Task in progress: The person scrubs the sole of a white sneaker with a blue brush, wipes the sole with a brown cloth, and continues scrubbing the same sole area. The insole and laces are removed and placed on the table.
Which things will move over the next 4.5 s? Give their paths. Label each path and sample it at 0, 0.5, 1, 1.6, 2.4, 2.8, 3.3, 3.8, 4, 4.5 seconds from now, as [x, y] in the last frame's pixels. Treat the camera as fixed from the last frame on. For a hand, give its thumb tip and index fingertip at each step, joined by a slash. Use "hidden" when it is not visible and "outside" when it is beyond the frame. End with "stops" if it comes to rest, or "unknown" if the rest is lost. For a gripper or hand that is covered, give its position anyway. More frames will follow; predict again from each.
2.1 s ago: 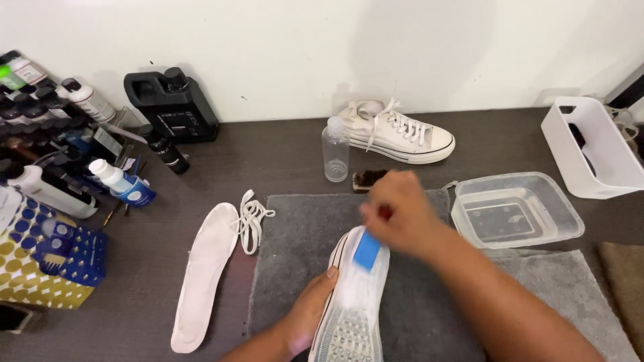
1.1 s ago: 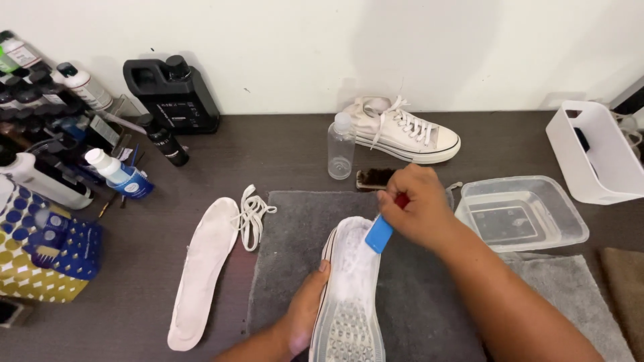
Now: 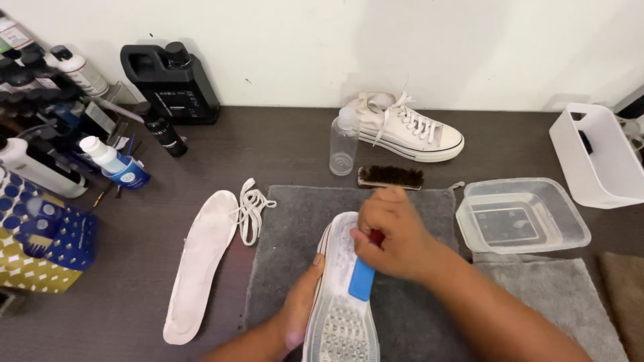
white sneaker without laces: [342, 294] [347, 300] [350, 302] [359, 306] [351, 302] [348, 302] [345, 298] [344, 293] [343, 293] [336, 294]
blue and red scrub brush: [367, 259] [372, 260] [370, 256] [393, 217] [379, 242] [376, 253] [378, 249] [380, 237] [388, 226] [377, 242]
left hand: [322, 255]/[358, 262] [333, 261]/[361, 275] [338, 262]/[364, 272] [348, 270]/[375, 277] [337, 262]/[364, 276] [335, 262]/[362, 272] [331, 258]/[363, 267] [325, 254]/[363, 271] [326, 256]/[360, 272] [322, 252]/[358, 266]
right hand: [353, 231]/[372, 237] [355, 231]/[376, 237] [356, 229]/[373, 235] [382, 193]/[397, 204] [367, 217]/[383, 225] [361, 227]/[381, 234] [362, 222]/[380, 228] [368, 212]/[382, 220] [377, 202]/[394, 211] [366, 215]/[380, 224]

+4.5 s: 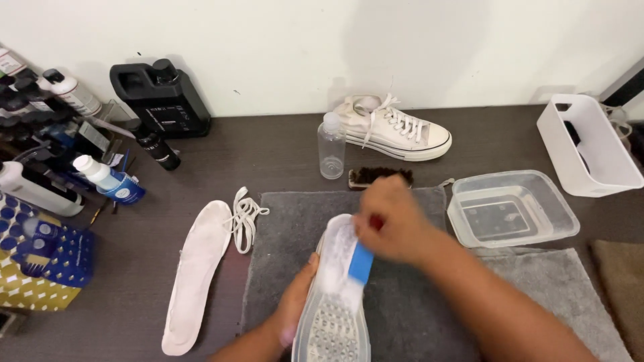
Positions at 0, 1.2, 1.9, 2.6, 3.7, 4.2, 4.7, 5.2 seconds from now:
white sneaker without laces: [333, 297] [350, 302] [349, 309] [342, 291] [341, 302] [342, 300] [320, 285] [318, 276]
blue and red scrub brush: [367, 243] [380, 220] [361, 260] [379, 193] [354, 215] [336, 217] stops
brown cloth: [621, 288] [621, 288] [621, 288] [621, 288] [621, 288] [621, 288] outside outside
left hand: [318, 256]/[354, 268] [336, 265]/[363, 273] [342, 269]/[364, 288] [318, 256]/[354, 263] [323, 255]/[354, 262] [320, 256]/[358, 268] [294, 262]/[333, 264] [293, 254]/[336, 262]
right hand: [355, 218]/[369, 226] [370, 197]/[382, 207] [343, 234]/[365, 240] [381, 192]/[380, 193] [366, 226]/[360, 221] [521, 232]/[522, 220] outside outside

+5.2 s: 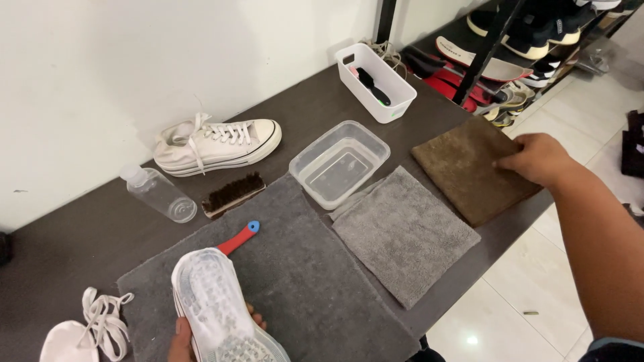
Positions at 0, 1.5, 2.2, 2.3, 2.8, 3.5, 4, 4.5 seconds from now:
white sneaker without laces: [221, 322] [249, 320] [259, 323] [254, 327] [248, 331] [243, 327] [248, 331] [250, 327]
brown cloth: [477, 169] [478, 129] [242, 227] [244, 239] [222, 256] [261, 336] [317, 290] [241, 220]
left hand: [179, 321]/[236, 295] [204, 299]/[249, 285] [216, 298]/[260, 291] [212, 302]/[260, 292] [219, 303]/[249, 300] [191, 301]/[240, 279] [194, 304]/[237, 279] [199, 300]/[241, 280]
right hand: [495, 163]/[512, 161] [514, 127]/[511, 136] [224, 230]/[199, 226] [220, 240]/[187, 237] [255, 263]/[191, 274] [274, 357]/[238, 358] [324, 282]/[302, 260] [262, 239]/[228, 214]

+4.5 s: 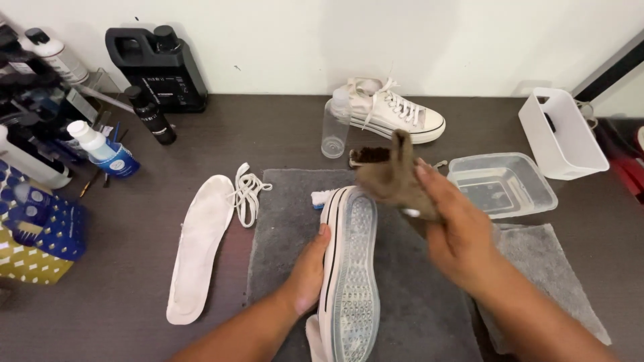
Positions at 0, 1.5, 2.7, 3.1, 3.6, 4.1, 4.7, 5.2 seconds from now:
brown cloth: [399, 186] [413, 227] [361, 286] [408, 255] [344, 257] [348, 245] [336, 284] [344, 284]
left hand: [326, 227]/[357, 233] [327, 226]/[358, 234] [323, 226]/[356, 237] [325, 228]/[360, 246] [321, 230]/[355, 255] [330, 235]/[357, 262] [324, 215]/[350, 229] [325, 221]/[363, 229]
right hand: [418, 211]/[423, 174] [449, 227]/[433, 217] [391, 297]/[365, 288] [430, 246]/[424, 232] [365, 293]/[326, 276] [367, 269]/[341, 253] [336, 316]/[335, 270] [350, 288]/[352, 274]

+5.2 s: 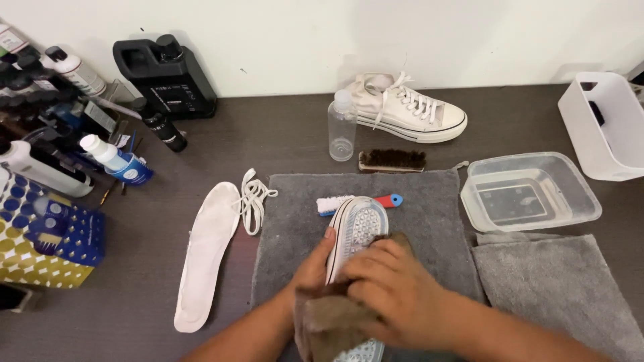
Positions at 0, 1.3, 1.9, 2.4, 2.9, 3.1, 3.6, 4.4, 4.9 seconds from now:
white sneaker without laces: [354, 282] [353, 292] [355, 290] [354, 292] [355, 292] [359, 291] [359, 294] [360, 287] [360, 281]
brown cloth: [342, 307] [358, 240] [351, 280] [349, 288] [360, 272] [375, 217] [375, 223] [410, 178] [291, 137]
left hand: [332, 231]/[373, 239] [343, 235]/[380, 265] [339, 238]/[374, 257] [332, 255]/[350, 278] [347, 249]/[370, 266] [344, 244]/[374, 275] [343, 241]/[377, 266] [343, 236]/[373, 264] [341, 234]/[371, 258]
right hand: [349, 311]/[351, 296] [361, 246]/[375, 245] [376, 294]/[362, 279] [375, 300]/[360, 287] [364, 281]/[373, 273] [384, 236]/[391, 210] [381, 242]/[386, 217] [420, 181]/[425, 156] [286, 125]/[283, 94]

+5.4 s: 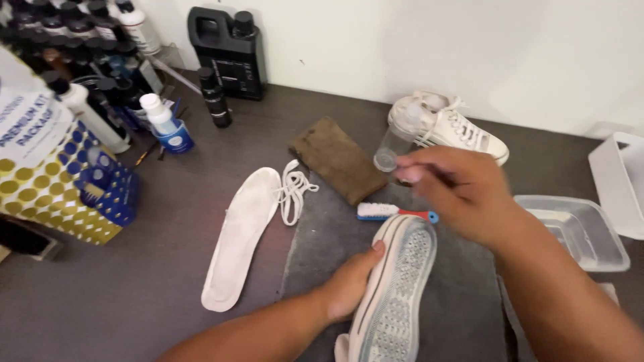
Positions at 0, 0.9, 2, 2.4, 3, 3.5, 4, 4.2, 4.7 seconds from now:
blue and red scrub brush: [399, 213] [421, 217] [447, 234] [446, 227] [432, 222] [431, 248] [433, 222] [433, 242] [429, 228]
left hand: [382, 245]/[404, 269] [389, 226]/[416, 246] [397, 236]/[427, 259] [391, 232]/[419, 269] [382, 230]/[422, 271] [386, 233]/[418, 273] [377, 231]/[419, 270] [380, 237]/[424, 285] [376, 241]/[423, 280]
right hand: [411, 174]/[400, 162] [435, 237]/[438, 232] [430, 210]/[447, 213] [433, 206]/[446, 209] [422, 206]/[434, 207] [408, 231]/[427, 232] [422, 202]/[437, 206] [411, 224]/[430, 227] [416, 216]/[428, 219]

